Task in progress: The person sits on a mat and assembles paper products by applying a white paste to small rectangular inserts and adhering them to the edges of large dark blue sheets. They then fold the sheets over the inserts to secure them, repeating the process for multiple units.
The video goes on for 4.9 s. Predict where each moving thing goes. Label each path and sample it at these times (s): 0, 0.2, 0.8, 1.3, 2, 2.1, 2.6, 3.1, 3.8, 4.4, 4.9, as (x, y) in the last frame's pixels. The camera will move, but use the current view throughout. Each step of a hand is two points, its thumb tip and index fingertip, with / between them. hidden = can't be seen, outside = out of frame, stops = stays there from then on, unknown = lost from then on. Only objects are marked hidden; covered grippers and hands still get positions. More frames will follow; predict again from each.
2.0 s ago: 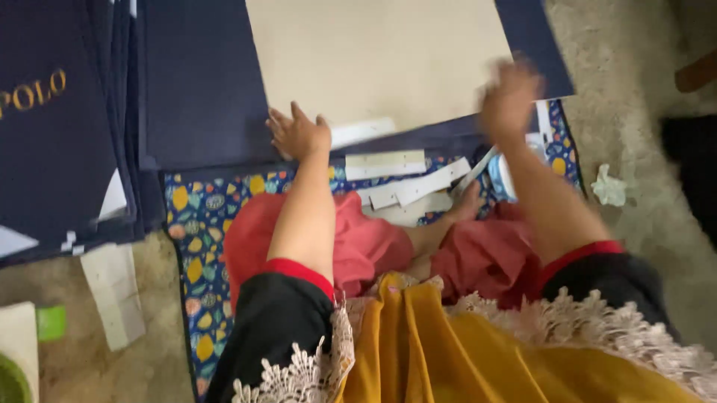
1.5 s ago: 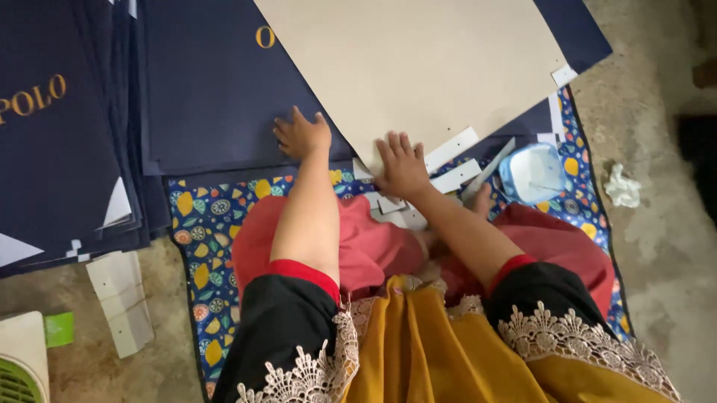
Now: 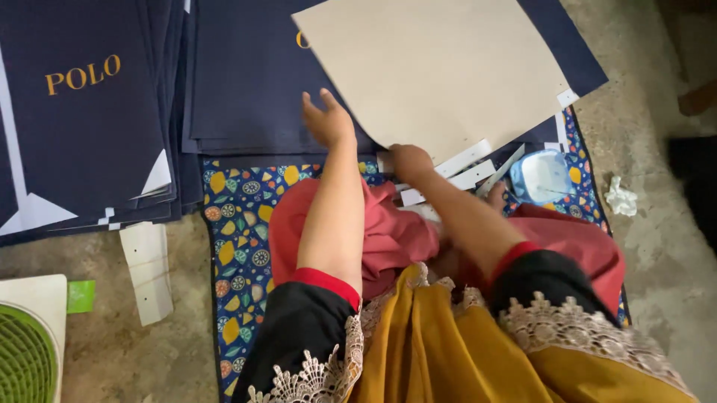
navy POLO paper sheet: (437, 73) (417, 82) (436, 90) (436, 84) (420, 102) (422, 99) (429, 89) (417, 82) (419, 98) (425, 97) (428, 101)
left hand: (319, 93)/(303, 95) (306, 93)/(284, 93) (352, 86)/(329, 73) (368, 93)/(350, 76) (364, 99)/(344, 83) (345, 113)/(320, 105) (322, 95)/(308, 86) (378, 125)/(376, 92) (407, 152)/(416, 118) (320, 96)/(294, 96) (320, 103)/(307, 111)
right hand: (395, 156)/(395, 153) (451, 129)/(444, 122) (426, 131)/(441, 92) (423, 122)/(444, 87) (455, 153)/(430, 133) (448, 152)/(438, 129) (443, 138)/(447, 116) (426, 118)/(426, 89) (439, 138)/(435, 119) (531, 112)/(531, 116) (529, 112)/(534, 118)

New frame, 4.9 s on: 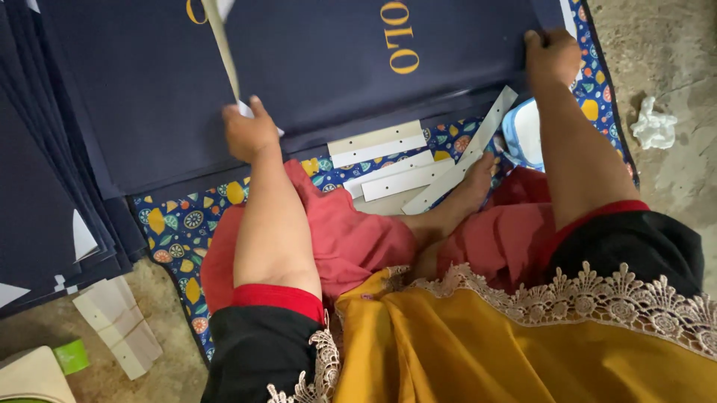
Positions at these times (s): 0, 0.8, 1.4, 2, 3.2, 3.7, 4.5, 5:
navy POLO paper sheet: (387, 54) (373, 60) (376, 67) (371, 61) (377, 73) (365, 70) (364, 70) (369, 73)
left hand: (247, 95)/(236, 107) (233, 98)/(228, 109) (243, 103)/(237, 113) (359, 115)/(357, 81) (344, 114)/(325, 88) (337, 111)/(307, 87) stops
right hand: (530, 31)/(538, 38) (523, 29)/(534, 9) (405, 112)/(397, 79) (393, 99)/(381, 71) (386, 117)/(381, 83) (385, 101)/(378, 77) (425, 81)/(448, 56) (476, 59)/(509, 43)

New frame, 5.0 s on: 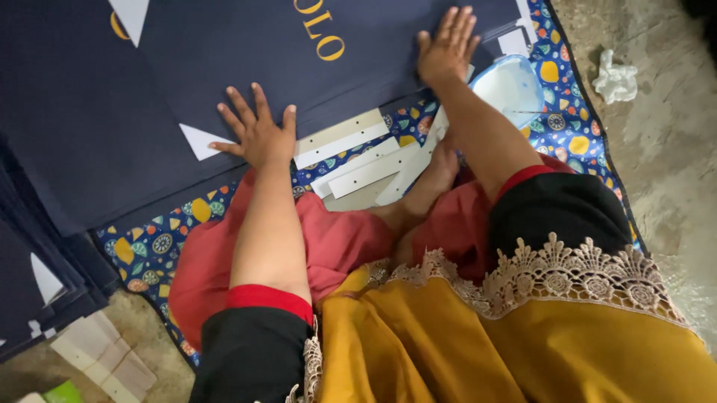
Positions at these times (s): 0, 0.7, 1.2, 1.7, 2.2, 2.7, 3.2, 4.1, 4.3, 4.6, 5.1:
navy POLO paper sheet: (314, 62) (303, 60) (311, 56) (318, 55) (308, 51) (274, 18) (227, 62) outside outside stops
left hand: (290, 107)/(253, 85) (302, 110)/(249, 86) (302, 110)/(247, 85) (289, 110)/(240, 91) (212, 116)/(169, 122) (254, 89)/(240, 100) (191, 129)/(163, 107) (45, 257)/outside (96, 249)/(38, 247) (94, 248)/(18, 253) unknown
right hand: (424, 31)/(455, 9) (317, 92)/(326, 56) (416, 47)/(446, 25) (307, 103)/(312, 67) (355, 86)/(364, 44) (349, 85)/(347, 82) (293, 63)/(302, 53) (56, 242)/(54, 201) (114, 231)/(120, 205) (214, 173)/(210, 159) (450, 99)/(449, 78)

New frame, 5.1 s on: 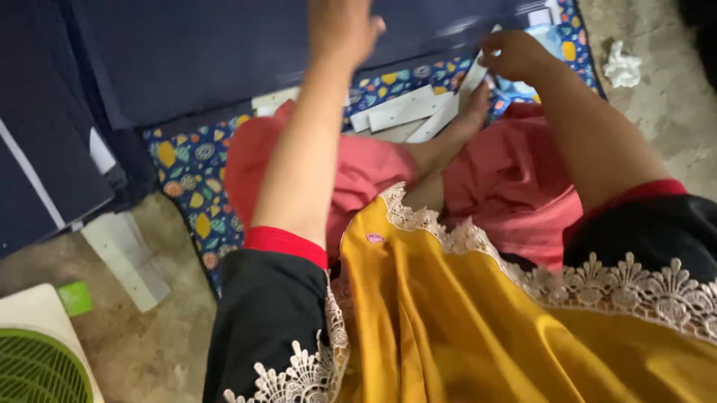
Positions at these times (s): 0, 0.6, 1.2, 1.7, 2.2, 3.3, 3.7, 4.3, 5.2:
cardboard insert strip: (390, 107) (422, 95) (426, 93) (438, 72) (419, 50) (439, 61) (420, 44) (442, 56) (439, 65)
cardboard insert strip: (408, 111) (429, 105) (427, 100) (433, 81) (455, 72) (456, 65) (432, 93) stops
thin glue applicator stick: (536, 87) (536, 87) (536, 87) (536, 87) (536, 87) (536, 87) (536, 87) (535, 71) (528, 41)
right hand: (480, 60)/(480, 44) (454, 83)/(442, 61) (441, 89)/(435, 77) (431, 80)/(428, 56) (447, 65)/(449, 62) (455, 64)/(446, 55) (447, 70)/(458, 85) (539, 74)/(547, 77) (535, 24)/(533, 28)

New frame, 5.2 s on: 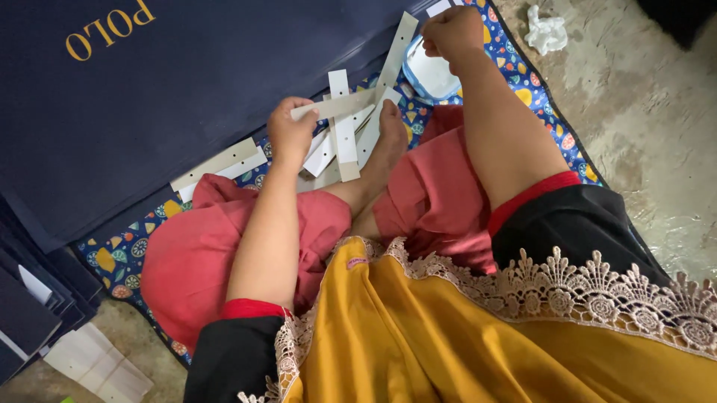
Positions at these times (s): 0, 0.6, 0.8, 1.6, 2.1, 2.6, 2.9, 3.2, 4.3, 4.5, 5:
cardboard insert strip: (334, 106) (310, 84) (303, 93) (242, 78) (259, 139) (292, 212) (303, 288) (291, 310) (328, 257) (325, 285) (303, 188)
thin glue applicator stick: (426, 47) (358, 45) (331, 67) (294, 65) (310, 81) (349, 91) (356, 87) (318, 140) (327, 127) (358, 80) (356, 94)
left hand: (314, 111)/(312, 105) (296, 95)/(295, 77) (296, 94)/(295, 73) (280, 89)/(277, 73) (277, 96)/(275, 79) (287, 103)/(285, 84) (291, 117)/(293, 96) (287, 119)/(290, 97) (294, 116)/(296, 96) (293, 116)/(297, 97) (272, 117)/(271, 102)
right hand: (425, 31)/(424, 35) (383, 23)/(383, 25) (354, 44)/(357, 41) (312, 54)/(310, 55) (338, 67)/(334, 69) (367, 82)/(371, 80) (387, 73)/(387, 74) (346, 120)/(344, 127) (350, 117)/(346, 121) (387, 75)/(389, 80) (381, 92)/(375, 97)

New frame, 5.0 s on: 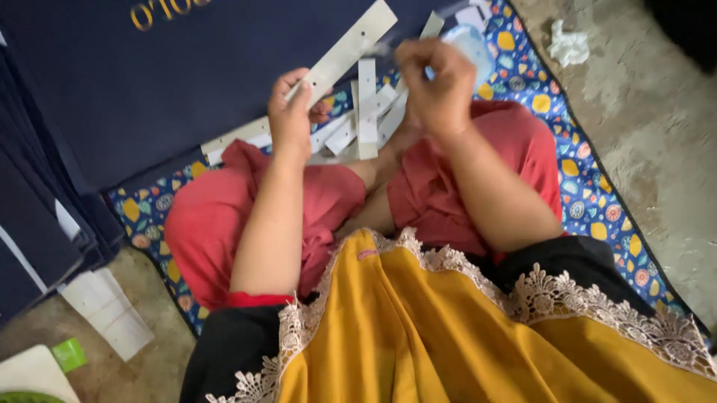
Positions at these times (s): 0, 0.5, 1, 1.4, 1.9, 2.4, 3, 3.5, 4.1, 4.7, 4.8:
cardboard insert strip: (342, 53) (307, 119) (278, 142) stops
cardboard insert strip: (367, 109) (367, 109) (374, 103) (382, 107) (372, 49) (374, 44) (367, 53) (359, 48) (357, 41) (369, 45) (363, 49)
thin glue applicator stick: (387, 49) (404, 42) (408, 35) (407, 38) (403, 41) (375, 62) (383, 57) (362, 69) (391, 46) (386, 40) (400, 31)
left hand: (304, 87)/(305, 75) (274, 136)/(258, 128) (377, 142)/(362, 136) (363, 141)/(361, 132) (340, 103)/(344, 85) (327, 94)/(327, 88) (338, 93)/(335, 78) (327, 90)/(325, 72) (328, 86)/(324, 67) (339, 89)/(337, 73) (336, 87)/(335, 74)
right hand: (408, 60)/(403, 61) (434, 39)/(439, 39) (438, 31)/(442, 33) (438, 32)/(441, 33) (435, 37)/(439, 38) (403, 69)/(407, 70) (409, 60)/(407, 60) (386, 91)/(383, 91) (410, 66)/(408, 67) (406, 61)/(407, 64) (420, 46)/(420, 55)

